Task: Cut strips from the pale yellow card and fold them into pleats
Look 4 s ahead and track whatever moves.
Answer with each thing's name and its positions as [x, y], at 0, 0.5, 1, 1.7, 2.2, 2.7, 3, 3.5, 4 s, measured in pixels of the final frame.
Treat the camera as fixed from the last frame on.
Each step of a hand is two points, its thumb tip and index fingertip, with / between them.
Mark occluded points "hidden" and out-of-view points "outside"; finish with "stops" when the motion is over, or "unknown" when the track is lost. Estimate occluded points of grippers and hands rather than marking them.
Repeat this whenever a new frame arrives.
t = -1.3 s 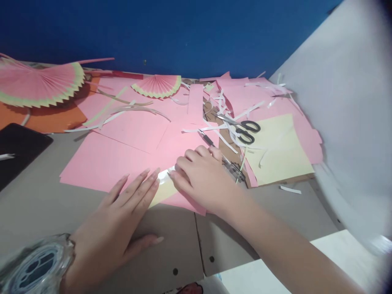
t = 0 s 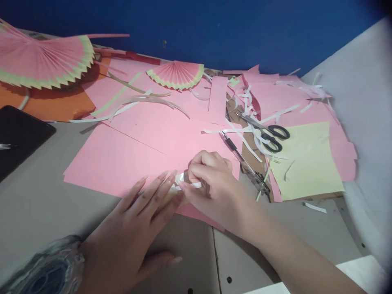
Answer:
pale yellow card strip: [176, 189] [176, 191] [178, 194] [179, 194] [175, 195] [175, 196] [176, 197] [178, 195] [174, 195]
left hand: [182, 254]/[185, 193] [179, 253]/[185, 194] [179, 256]/[177, 189] [178, 256]/[178, 191] [165, 263]/[173, 195] unknown
right hand: [186, 183]/[199, 189] [187, 180]/[196, 187] [188, 180]/[195, 185] [190, 179]/[196, 186] [186, 179]/[193, 185] [186, 179]/[194, 186] [185, 179]/[194, 186] [197, 168]/[198, 173] [190, 179]/[195, 174]

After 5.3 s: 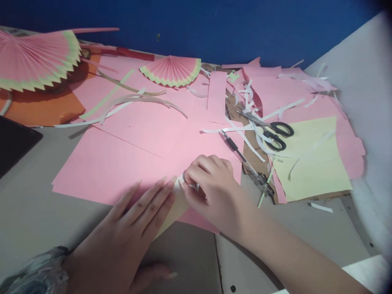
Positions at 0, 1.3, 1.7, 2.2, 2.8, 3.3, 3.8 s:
pale yellow card strip: [173, 207] [172, 210] [171, 212] [170, 212] [171, 211] [174, 204] [172, 199]
left hand: [174, 267]/[180, 200] [176, 272]/[181, 195] [177, 270]/[179, 194] [175, 263]/[180, 193] [171, 255]/[180, 193] [173, 262]/[185, 196] [176, 276]/[185, 200]
right hand: [189, 181]/[191, 188] [187, 181]/[192, 185] [187, 181]/[193, 185] [188, 179]/[190, 178] [190, 184]/[193, 181] [190, 184]/[188, 184] [188, 183]/[189, 188]

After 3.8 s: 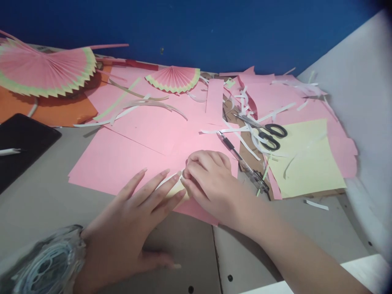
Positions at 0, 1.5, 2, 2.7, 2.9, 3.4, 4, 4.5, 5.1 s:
pale yellow card strip: [173, 192] [171, 192] [172, 191] [176, 197] [175, 196] [176, 196] [174, 197] [161, 201] [174, 193]
thin white tape roll: [202, 169] [198, 179] [201, 176] [199, 174] [199, 173] hidden hidden hidden hidden
left hand: [176, 261]/[185, 193] [180, 254]/[184, 192] [179, 255]/[186, 194] [179, 254]/[182, 187] [178, 254]/[180, 188] [175, 257]/[181, 188] [173, 257]/[179, 188] [134, 290]/[147, 200] [183, 240]/[185, 180]
right hand: [187, 177]/[189, 183] [187, 186]/[191, 195] [184, 177]/[192, 183] [188, 177]/[192, 184] [188, 176]/[191, 183] [189, 176]/[190, 183] [187, 175]/[188, 181] [185, 176]/[187, 182] [188, 178]/[191, 178]

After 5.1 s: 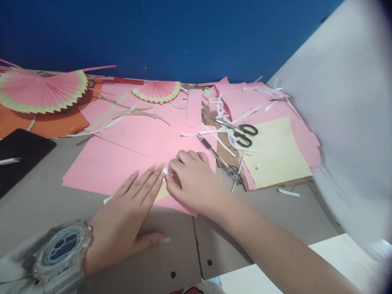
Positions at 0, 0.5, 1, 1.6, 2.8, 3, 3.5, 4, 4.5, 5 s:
pale yellow card strip: [158, 189] [155, 189] [154, 198] [153, 194] [153, 201] [153, 202] [150, 203] [147, 203] [136, 200] [130, 203]
left hand: [167, 231]/[167, 177] [165, 227]/[161, 176] [160, 227]/[160, 180] [163, 241]/[170, 187] unknown
right hand: [169, 175]/[173, 175] [168, 173]/[165, 164] [166, 177]/[166, 177] [169, 175]/[171, 178] [167, 172]/[170, 177] [166, 172]/[169, 177] [167, 173]/[169, 177] [168, 172]/[171, 171] [170, 173]/[171, 176] [170, 175]/[172, 178]

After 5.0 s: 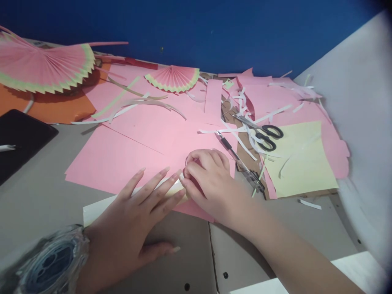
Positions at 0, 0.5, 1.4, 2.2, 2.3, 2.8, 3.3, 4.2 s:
pale yellow card strip: [141, 206] [140, 206] [139, 205] [140, 203] [142, 205] [146, 222] [154, 226] [151, 242]
thin white tape roll: [202, 168] [202, 168] [206, 168] [212, 176] [211, 178] [214, 184] [215, 180] [216, 178]
left hand: [178, 246]/[186, 192] [178, 244]/[187, 191] [177, 242]/[184, 189] [179, 218]/[179, 186] [174, 209]/[173, 186] [179, 207]/[176, 193] [174, 216]/[165, 218] [191, 178]/[172, 188]
right hand: [186, 176]/[188, 179] [189, 177]/[190, 180] [194, 173]/[195, 178] [200, 159]/[196, 165] [200, 165]/[197, 170] [206, 191]/[201, 191] [206, 196]/[205, 193] [230, 194]/[217, 147]

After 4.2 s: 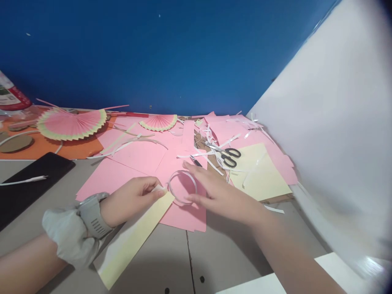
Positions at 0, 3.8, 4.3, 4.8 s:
pale yellow card strip: [136, 237] [129, 218] [131, 218] [134, 214]
black-handled scissors: [221, 153] [176, 205] stops
left hand: [166, 188]/[155, 199] [159, 191]/[155, 201] stops
right hand: [188, 195]/[182, 166] [185, 205]/[167, 229] unknown

